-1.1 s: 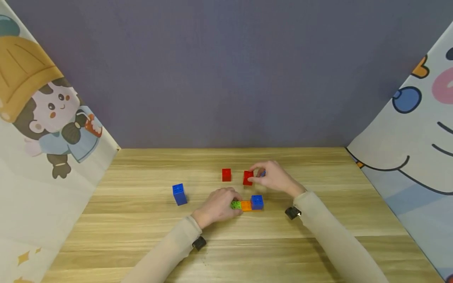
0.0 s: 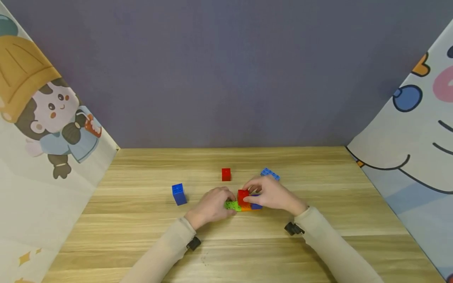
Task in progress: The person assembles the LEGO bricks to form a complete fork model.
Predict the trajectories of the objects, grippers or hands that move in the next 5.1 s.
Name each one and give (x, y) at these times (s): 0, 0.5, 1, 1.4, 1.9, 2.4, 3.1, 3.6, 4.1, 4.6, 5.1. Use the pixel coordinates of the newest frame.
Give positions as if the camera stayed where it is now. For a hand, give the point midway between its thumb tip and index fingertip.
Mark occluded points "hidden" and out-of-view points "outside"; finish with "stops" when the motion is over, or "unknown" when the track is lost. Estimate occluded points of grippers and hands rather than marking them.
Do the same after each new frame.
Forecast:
left hand: (238, 209) (238, 209) (238, 209) (238, 209) (239, 208) (237, 205) (231, 189) (228, 177) stops

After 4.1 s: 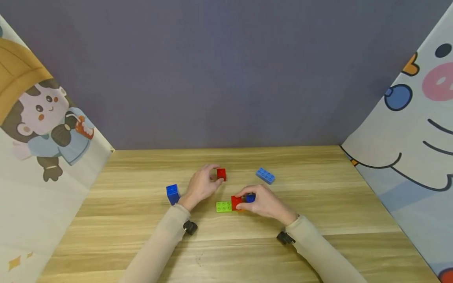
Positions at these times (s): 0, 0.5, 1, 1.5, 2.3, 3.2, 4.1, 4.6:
red square LEGO brick: (222, 175) (222, 175) (220, 175) (219, 182) (219, 196) (217, 203) stops
left hand: (223, 174) (224, 173) (221, 174) (220, 181) (221, 196) (220, 204) (221, 205) (232, 202)

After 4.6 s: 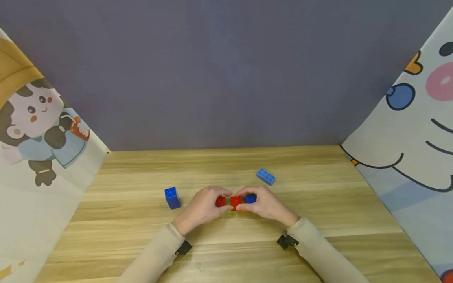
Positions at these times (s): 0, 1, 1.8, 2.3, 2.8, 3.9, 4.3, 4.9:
red square LEGO brick: (236, 203) (234, 200) (235, 200) (235, 200) (235, 200) (233, 194) stops
lime green flat LEGO brick: (229, 205) (227, 202) (227, 201) (227, 201) (227, 201) (226, 196) stops
light blue flat LEGO brick: (265, 176) (266, 176) (265, 177) (263, 179) (257, 180) (243, 200) (238, 213) (237, 216)
right hand: (237, 204) (270, 175) (271, 178) (268, 180) (264, 183) (248, 203) (244, 216) (242, 220)

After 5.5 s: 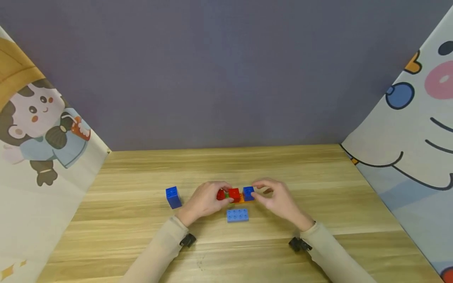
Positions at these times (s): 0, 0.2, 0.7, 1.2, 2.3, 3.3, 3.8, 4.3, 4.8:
red square LEGO brick: (234, 195) (234, 195) (234, 195) (234, 195) (239, 203) (238, 208) stops
red square LEGO brick: (221, 195) (220, 195) (221, 195) (221, 195) (223, 203) (224, 209) stops
lime green flat LEGO brick: (226, 196) (226, 196) (227, 196) (227, 196) (230, 203) (229, 211) stops
orange LEGO plate with blue square brick: (248, 195) (247, 195) (248, 195) (248, 195) (253, 204) (253, 209) stops
left hand: (235, 196) (234, 196) (234, 196) (234, 196) (239, 205) (238, 213) (238, 215) (238, 217) (235, 219)
right hand: (253, 192) (254, 191) (251, 194) (251, 194) (256, 204) (255, 209) (250, 206) (238, 212) (238, 214)

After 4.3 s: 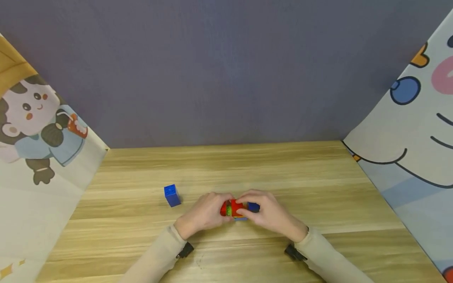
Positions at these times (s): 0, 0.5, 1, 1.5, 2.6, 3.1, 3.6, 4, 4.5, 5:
left hand: (237, 215) (235, 218) (234, 218) (234, 217) (230, 214) (228, 213) (225, 212) (217, 206) (186, 191) (171, 192)

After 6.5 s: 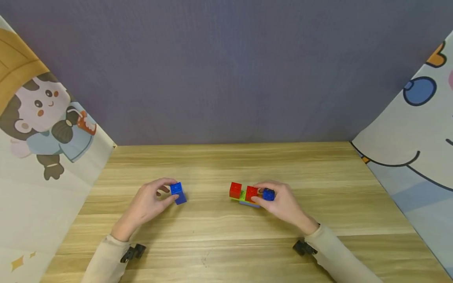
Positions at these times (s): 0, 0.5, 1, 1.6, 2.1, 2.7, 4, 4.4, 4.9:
red square LEGO brick: (235, 190) (240, 186) stops
tall dark blue LEGO stack: (178, 193) (178, 194) (185, 192) (197, 193) (201, 194) (218, 197) (236, 201) stops
left hand: (177, 192) (177, 191) (184, 190) (198, 193) (201, 193) (219, 196) (239, 200) stops

